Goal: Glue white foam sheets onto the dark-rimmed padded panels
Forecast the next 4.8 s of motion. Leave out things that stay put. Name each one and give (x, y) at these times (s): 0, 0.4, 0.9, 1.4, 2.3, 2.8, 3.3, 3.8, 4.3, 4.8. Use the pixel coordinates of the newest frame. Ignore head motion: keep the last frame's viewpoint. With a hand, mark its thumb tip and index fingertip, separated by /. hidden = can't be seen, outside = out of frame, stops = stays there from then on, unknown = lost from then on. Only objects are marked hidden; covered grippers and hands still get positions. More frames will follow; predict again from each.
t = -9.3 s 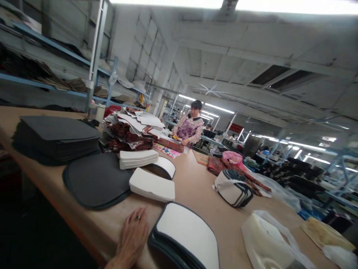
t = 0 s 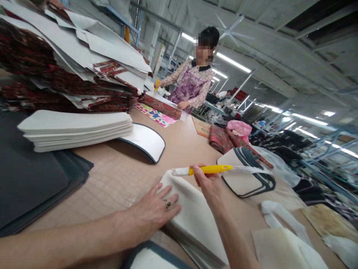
yellow-handled glue brush: (202, 170) (204, 174) (260, 217) (189, 189) outside outside hidden hidden (243, 245) (247, 250)
left hand: (167, 218)/(179, 211) (165, 219)/(181, 210) (164, 215)/(180, 211) (161, 179)/(174, 173) unknown
right hand: (193, 164)/(191, 169) (195, 170)/(196, 175) (249, 209)/(250, 213) (177, 185)/(177, 191) outside outside unknown

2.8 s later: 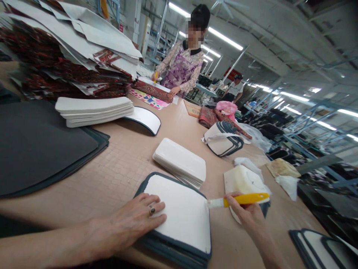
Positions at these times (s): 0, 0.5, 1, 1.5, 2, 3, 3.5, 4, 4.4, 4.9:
yellow-handled glue brush: (238, 200) (187, 207) (273, 218) (211, 172) (213, 172) hidden hidden (243, 225) (241, 228) (233, 228)
white foam sheet: (180, 158) (180, 158) (180, 158) (181, 158) (184, 158) (200, 202) (188, 212) (188, 214) (179, 207) (175, 203)
left hand: (147, 228)/(165, 222) (144, 199)/(164, 192) (164, 167)/(170, 164) (156, 155)/(166, 147) (156, 148)/(159, 152) (160, 175)/(164, 169) (147, 199)/(153, 197) (143, 201)/(150, 199) (147, 198)/(150, 197) (149, 194)/(150, 192)
right hand: (226, 194)/(227, 197) (176, 203)/(175, 210) (255, 207)/(244, 195) (202, 179)/(201, 168) (202, 178)/(202, 168) unknown

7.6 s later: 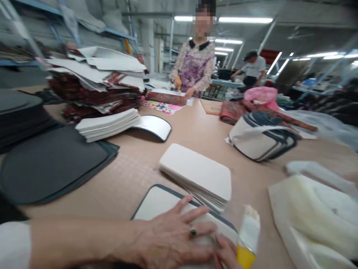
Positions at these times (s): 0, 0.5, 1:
left hand: outside/(217, 253) (142, 241)/(155, 217) (148, 242)/(162, 214)

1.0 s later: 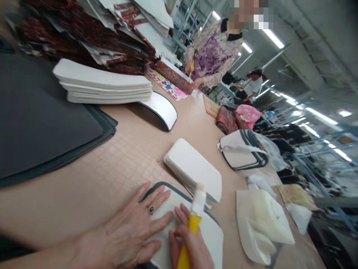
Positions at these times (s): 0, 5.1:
left hand: (160, 242)/(176, 216) (167, 113)/(165, 111)

